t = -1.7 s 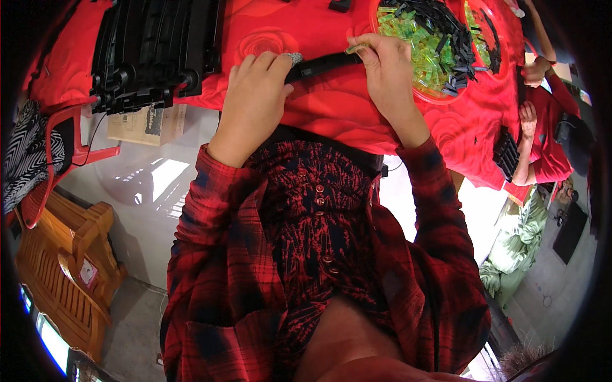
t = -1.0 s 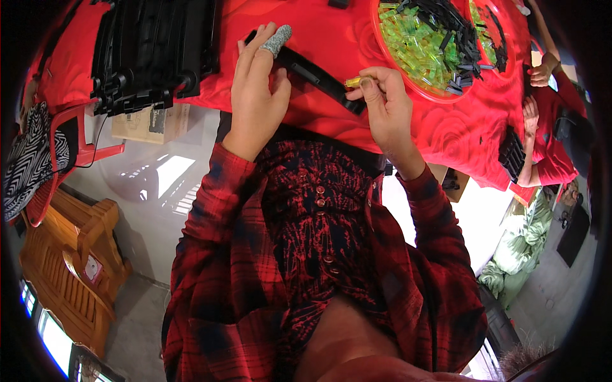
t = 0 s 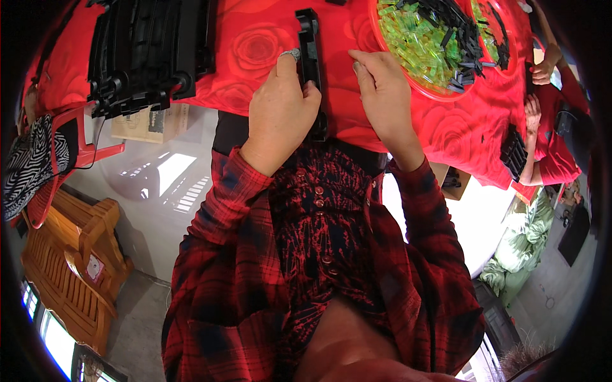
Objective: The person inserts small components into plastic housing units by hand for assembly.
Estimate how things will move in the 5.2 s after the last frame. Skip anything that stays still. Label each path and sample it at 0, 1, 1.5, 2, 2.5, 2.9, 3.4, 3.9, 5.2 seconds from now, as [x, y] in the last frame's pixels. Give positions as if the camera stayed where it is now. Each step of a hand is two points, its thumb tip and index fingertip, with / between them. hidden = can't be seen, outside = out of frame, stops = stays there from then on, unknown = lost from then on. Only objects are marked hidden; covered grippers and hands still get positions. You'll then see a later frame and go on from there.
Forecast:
black plastic housing: [311, 74] [338, 88] [340, 97] [334, 93] [317, 83] [317, 93] [317, 98] stops
small yellow-green vial: hidden hidden hidden hidden hidden [349, 73] [327, 86] stops
left hand: [308, 85]/[293, 67] [328, 105]/[320, 117] [326, 109]/[325, 119] [325, 104]/[322, 114] [308, 98]/[309, 96] [306, 106]/[288, 92] [305, 106]/[283, 90] [306, 108]/[286, 91] [310, 105]/[288, 95]
right hand: [359, 66]/[355, 55] [371, 53]/[363, 38] [369, 70]/[364, 49] [365, 68]/[364, 49] [352, 63]/[363, 49] [356, 63]/[352, 54] [327, 82]/[331, 72] [331, 82]/[331, 74] [327, 90]/[331, 82]

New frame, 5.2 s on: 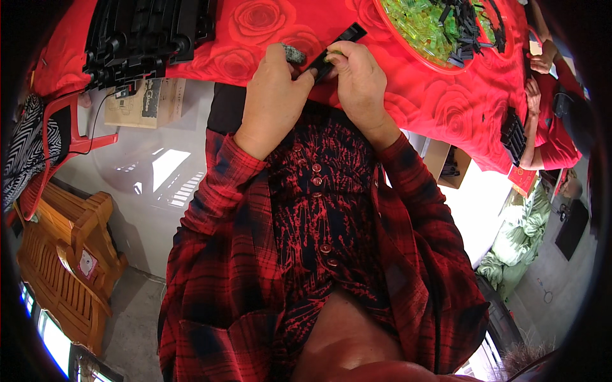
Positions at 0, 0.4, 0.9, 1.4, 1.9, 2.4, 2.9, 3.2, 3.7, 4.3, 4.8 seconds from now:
black plastic housing: [322, 65] [322, 64] [321, 64] [321, 65] [319, 64] [319, 54] [323, 57] [321, 57] [325, 57] [324, 57] [319, 51]
small black plastic insert: hidden hidden hidden hidden hidden hidden hidden [407, 53] [330, 60] [328, 62] hidden
left hand: [311, 74]/[288, 64] [311, 71]/[288, 62] [311, 72]/[288, 64] [312, 73]/[291, 64] [310, 70]/[291, 64] [313, 68]/[316, 62] [302, 49]/[329, 54] [302, 51]/[330, 49] [307, 51]/[325, 48] [310, 53]/[325, 47] [303, 52]/[314, 44]
right hand: [329, 58]/[333, 49] [327, 56]/[330, 49] [325, 56]/[331, 47] [323, 54]/[330, 46] [333, 51]/[337, 42] [369, 36]/[378, 34] [420, 18]/[427, 14] [394, 39]/[393, 23] [335, 81]/[340, 37] [328, 77]/[335, 35] [326, 74]/[331, 37]

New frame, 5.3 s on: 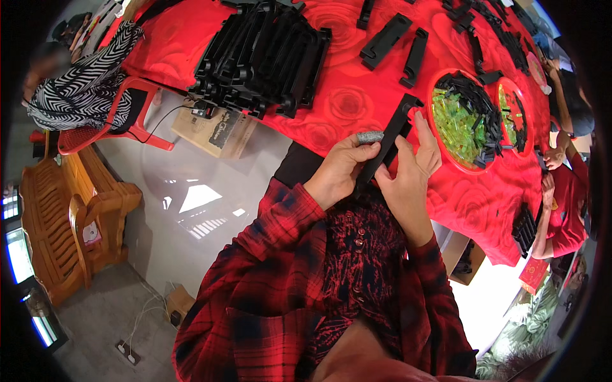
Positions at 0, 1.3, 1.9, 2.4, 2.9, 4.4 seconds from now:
black plastic housing: [387, 143] [380, 136] [381, 136] [383, 141] [390, 142] [301, 85]
left hand: [377, 144]/[382, 136] [372, 141]/[376, 132] [372, 141]/[377, 132] [374, 144]/[376, 133] [377, 139]/[381, 131] [285, 109]/[269, 101]
right hand: [388, 162]/[396, 138] [384, 162]/[396, 140] [383, 163]/[397, 141] [382, 164]/[395, 142] [387, 157]/[399, 134] [291, 75]/[302, 52]

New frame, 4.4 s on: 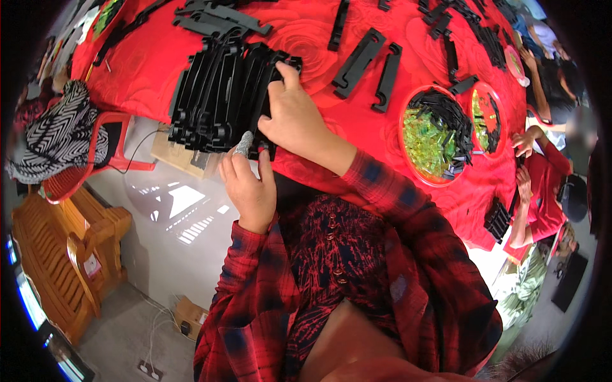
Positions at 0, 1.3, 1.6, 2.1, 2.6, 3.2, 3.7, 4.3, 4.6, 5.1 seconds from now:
black plastic housing: [359, 62] [359, 62] [359, 62] [365, 56] [366, 59] [378, 63] stops
black plastic housing: hidden hidden hidden hidden hidden outside outside outside [412, 8] [412, 8]
black plastic housing: hidden hidden hidden hidden hidden hidden hidden outside outside [402, 2]
left hand: [264, 153]/[249, 149] [339, 50]/[324, 34] [334, 46]/[321, 29] [363, 75]/[346, 53] [362, 80]/[348, 54] [391, 11]/outside outside [401, 26]/outside [390, 9]/[378, 4] outside
right hand: [266, 116]/[275, 90] [366, 147]/[366, 133] [380, 157]/[379, 144] [393, 139]/[391, 124] [438, 62]/[440, 58] [428, 14]/[445, 18] [402, 10]/[408, 11] outside/[405, 1] [392, 5]/[408, 5] [390, 14]/[419, 15]

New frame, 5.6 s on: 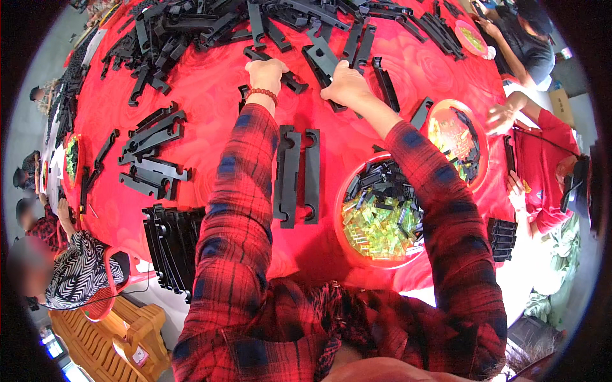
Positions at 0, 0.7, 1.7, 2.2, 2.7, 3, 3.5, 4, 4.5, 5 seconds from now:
black plastic housing: [275, 71] [283, 172] [280, 178] [281, 182] [295, 167] [303, 161] [300, 182] [300, 182] [300, 182] hidden
black plastic housing: [321, 74] [303, 161] [295, 169] [294, 173] [304, 165] stops
black plastic housing: [336, 74] [322, 172] [306, 188] [312, 198] [330, 208] [339, 221] [336, 252] [306, 272] [309, 274] [310, 280]
left hand: [283, 67]/[261, 66] [288, 167]/[280, 150] [278, 162]/[274, 153] [280, 174]/[270, 163] [296, 158]/[288, 143] [296, 162]/[286, 147] [300, 227]/[295, 210] [291, 260]/[314, 261] [297, 264]/[319, 264] [297, 270]/[320, 271]
right hand: [327, 92]/[346, 68] [299, 187]/[296, 175] [288, 199]/[304, 186] [302, 214]/[321, 207] [321, 221]/[333, 213] [329, 239]/[339, 228] [327, 273]/[350, 252] [338, 288]/[341, 275] [387, 229]/[394, 220] [384, 227]/[384, 221]

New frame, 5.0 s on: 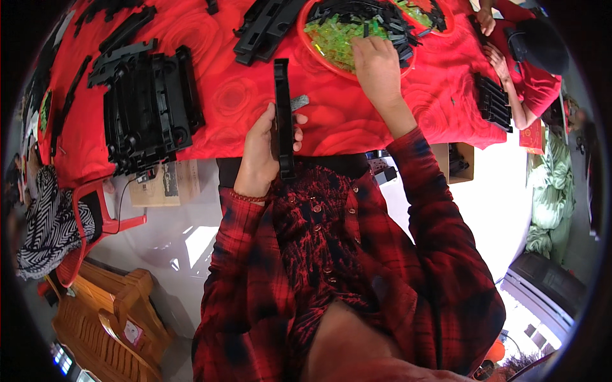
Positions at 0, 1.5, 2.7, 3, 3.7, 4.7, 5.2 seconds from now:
left hand: [265, 104]/[294, 106] [273, 114]/[286, 109] [274, 112]/[285, 108] [274, 114]/[287, 110] [266, 111]/[277, 105] [269, 115]/[280, 106] [271, 115]/[280, 105]
right hand: [356, 49]/[355, 44] [284, 105]/[284, 98] [287, 104]/[287, 103] [285, 109]/[286, 105] [290, 115]/[297, 83] [280, 116]/[290, 91] [282, 114]/[290, 92]

